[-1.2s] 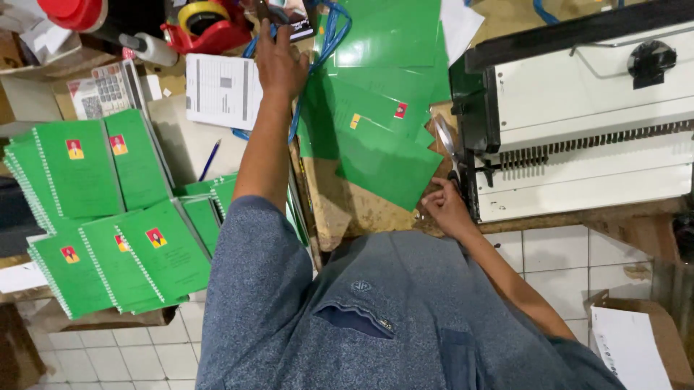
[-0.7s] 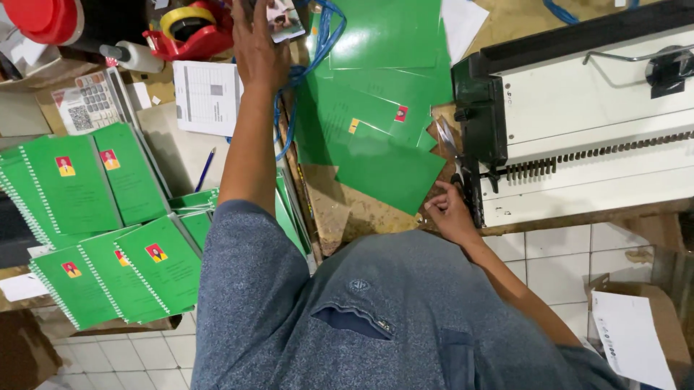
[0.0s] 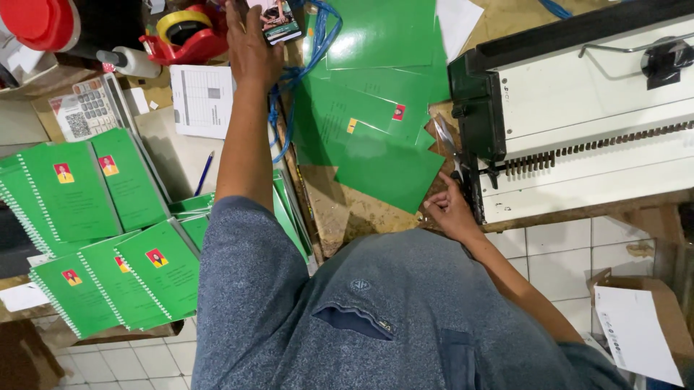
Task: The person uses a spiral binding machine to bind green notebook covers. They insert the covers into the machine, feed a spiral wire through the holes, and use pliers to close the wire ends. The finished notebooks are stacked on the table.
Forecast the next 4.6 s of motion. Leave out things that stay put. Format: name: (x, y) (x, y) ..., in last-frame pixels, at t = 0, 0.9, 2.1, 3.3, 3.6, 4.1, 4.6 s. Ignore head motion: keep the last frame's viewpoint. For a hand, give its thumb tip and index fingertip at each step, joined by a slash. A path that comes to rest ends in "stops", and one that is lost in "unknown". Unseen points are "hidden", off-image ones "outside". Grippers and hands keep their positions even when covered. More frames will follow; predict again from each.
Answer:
plain green cover sheet: (389, 168) (389, 168) (399, 154) (462, 158) (439, 152) (469, 164) (492, 172)
green cover sheet with photo: (333, 126) (333, 126) (333, 126) (343, 129) (346, 139) (461, 167) hidden
left hand: (275, 47)/(258, 9) (274, 48)/(254, 1) (390, 162)/(377, 125) (297, 118)/(299, 106) (308, 131)/(311, 115) (371, 154)/(388, 142) (399, 161)/(413, 147)
right hand: (428, 205)/(442, 175) (426, 208)/(440, 177) (433, 174)/(439, 166) (512, 190)/(526, 190) (503, 175)/(512, 165) (530, 171)/(548, 158) (556, 180)/(573, 175)

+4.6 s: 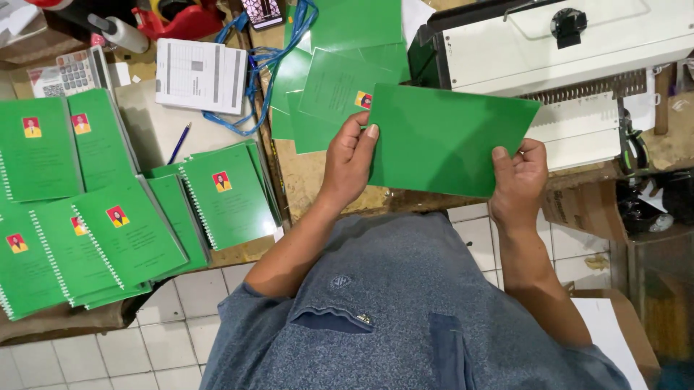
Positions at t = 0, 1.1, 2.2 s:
plain green cover sheet: (449, 141) (424, 148) (424, 150)
left hand: (367, 130)/(379, 117) (354, 138)/(363, 127) (355, 144)/(363, 132)
right hand: (502, 148)/(515, 143) (484, 157)/(495, 152) (493, 156)/(496, 147)

